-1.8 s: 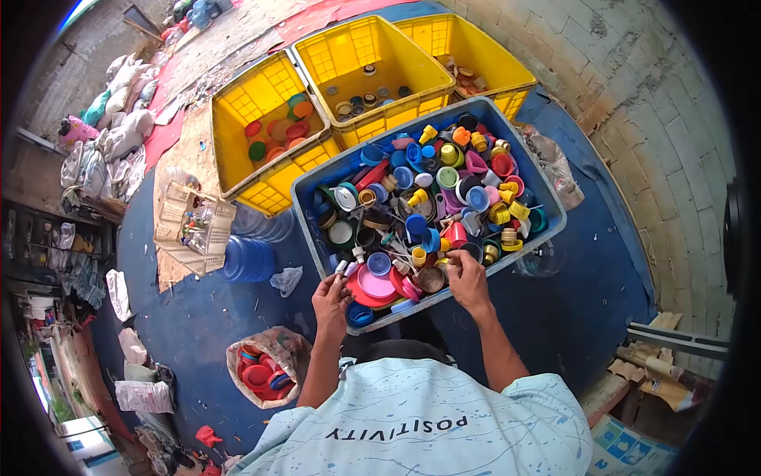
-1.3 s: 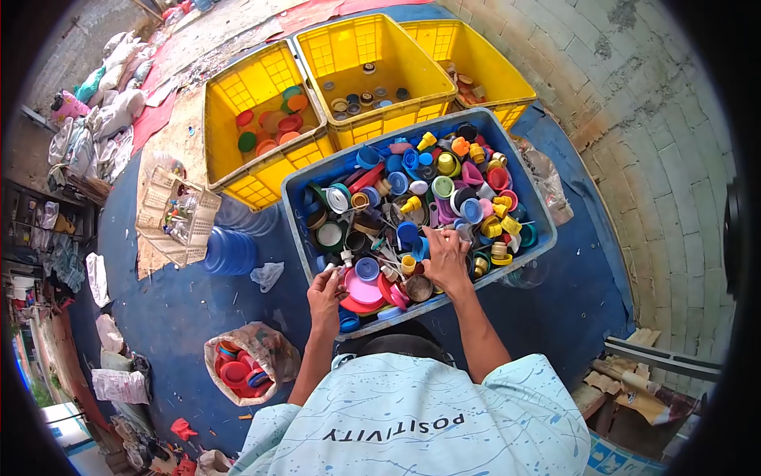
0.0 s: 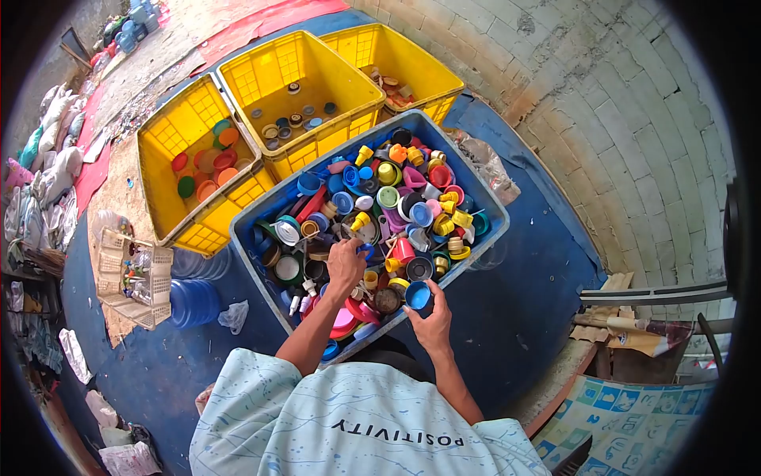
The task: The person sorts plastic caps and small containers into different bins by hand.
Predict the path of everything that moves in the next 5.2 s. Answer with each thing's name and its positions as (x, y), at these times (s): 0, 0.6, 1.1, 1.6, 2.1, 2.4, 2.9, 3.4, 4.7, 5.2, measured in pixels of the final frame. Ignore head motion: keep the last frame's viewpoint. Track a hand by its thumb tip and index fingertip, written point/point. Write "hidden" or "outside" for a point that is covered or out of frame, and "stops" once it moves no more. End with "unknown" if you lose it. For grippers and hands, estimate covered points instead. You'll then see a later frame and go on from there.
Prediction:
teal-blue cap: (419, 296) (371, 234) (319, 94) hidden hidden hidden hidden hidden hidden hidden
bright blue cap: hidden (325, 226) (301, 90) hidden hidden hidden hidden hidden hidden hidden
small white cap: (364, 202) (364, 202) (364, 202) (364, 202) (364, 202) (361, 203) (441, 199) (450, 232) (455, 209) (466, 107)
small yellow cap: (360, 221) (360, 221) (360, 221) (360, 221) (360, 221) (360, 221) (359, 222) (360, 222) (403, 232) (435, 108)
left hand: (365, 253)/(358, 241) (321, 229)/(320, 230) (287, 99)/(289, 105) (333, 238)/(333, 237) (367, 283)/(366, 280) (350, 313)/(349, 310) (366, 234)/(355, 227) (368, 223)/(358, 212) (408, 237)/(403, 235) (449, 100)/(447, 104)
right hand: (407, 308)/(430, 281) (365, 245)/(376, 223) (325, 110)/(347, 96) (445, 172)/(447, 163) (386, 206)/(382, 192) (369, 207)/(362, 198) (445, 199)/(442, 190) (457, 231)/(451, 223) (472, 203)/(454, 204) (477, 103)/(468, 106)

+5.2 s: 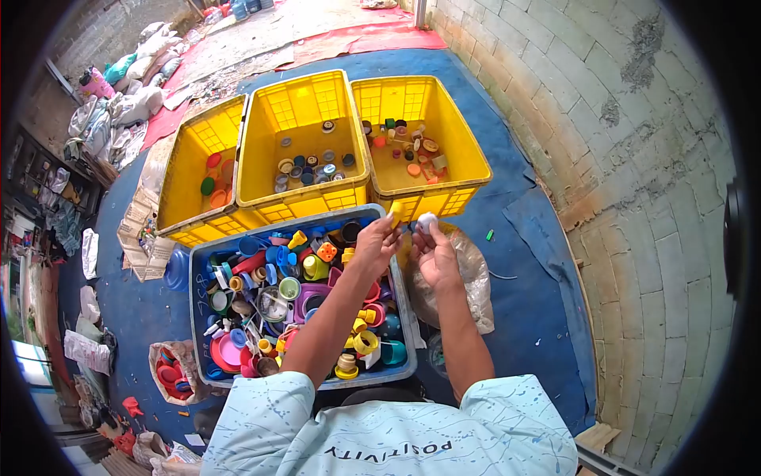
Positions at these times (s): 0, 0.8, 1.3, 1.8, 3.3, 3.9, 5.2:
pale green cap: (289, 288) (289, 288) (289, 288) (289, 288) (334, 303) (309, 249) hidden
light blue cap: (269, 275) (269, 275) (269, 275) (269, 275) (283, 284) (276, 256) hidden
left hand: (388, 213)/(393, 215) (323, 330)/(331, 327) (229, 340)/(234, 337) (214, 351)/(218, 349) (276, 285)/(279, 283) (266, 258)/(265, 250) (245, 348)/(252, 347)
right hand: (435, 223)/(426, 222) (410, 277)/(413, 270) (293, 309)/(294, 296) (279, 302)/(281, 275) (334, 302)/(332, 293) (310, 250)/(308, 245) (317, 336)/(316, 326)

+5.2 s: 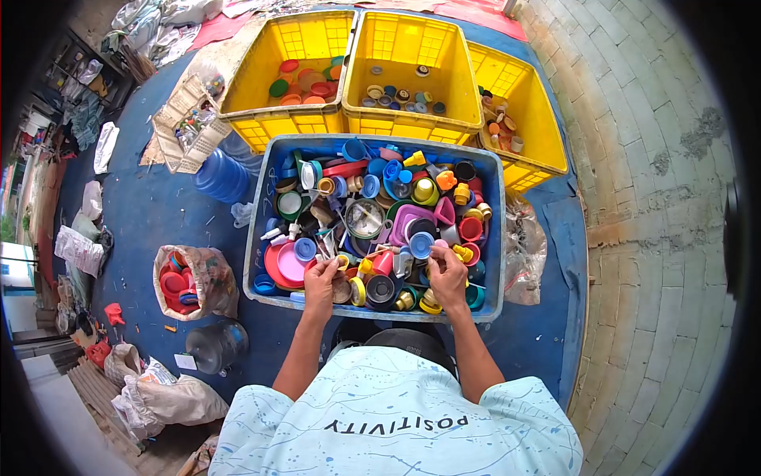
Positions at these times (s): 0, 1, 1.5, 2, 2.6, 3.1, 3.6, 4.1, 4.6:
wide silver cap with dark interior: (380, 289) (380, 289) (380, 289) (379, 288) (406, 247) (477, 206) (542, 119) hidden hidden
small silver-grey cap: (402, 264) (405, 266) (455, 267) (460, 253) (483, 256) (508, 218) (532, 127) hidden hidden
left hand: (336, 259)/(342, 261) (360, 262)/(363, 262) (375, 251)/(373, 248) (397, 299)/(370, 269) (411, 256)/(411, 235) (481, 204)/(482, 212) (541, 133)/(531, 140) (433, 252)/(435, 269) (324, 269)/(336, 282)
right hand: (432, 260)/(434, 249) (412, 279)/(410, 256) (455, 271)/(465, 263) (465, 259)/(470, 249) (499, 256)/(485, 241) (529, 226)/(524, 220) (546, 156)/(539, 159) (524, 223)/(525, 221) (392, 229)/(392, 220)

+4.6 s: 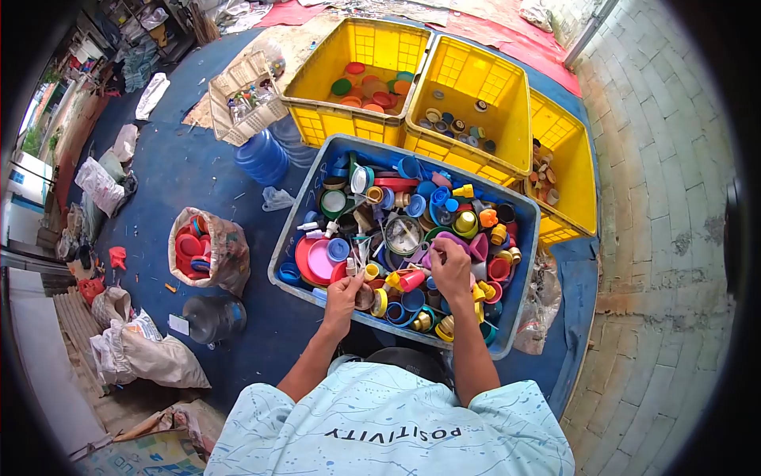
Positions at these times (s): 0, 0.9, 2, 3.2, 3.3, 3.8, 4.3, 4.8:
blue spray pump with tube: hidden hidden (309, 234) (311, 236) (321, 229) (368, 224) (312, 241) (219, 260)
purple spray pump with clear cap: hidden (400, 224) (369, 232) hidden hidden (401, 202) (374, 237) (273, 248)
white pump with green collar: hidden hidden hidden (369, 226) (378, 224) (384, 215) (343, 226) (232, 240)
left hand: (360, 274)/(367, 289) (339, 248)/(338, 261) (322, 266)/(322, 265) (323, 262)/(326, 264) (329, 259)/(332, 260) (357, 255)/(366, 255) (323, 274)/(331, 274) (230, 284)/(236, 279)
right hand: (432, 252)/(435, 243) (392, 236)/(398, 244) (371, 250)/(375, 249) (369, 246)/(376, 240) (372, 239)/(380, 236) (386, 223)/(377, 228) (384, 255)/(376, 269) (266, 271)/(264, 270)

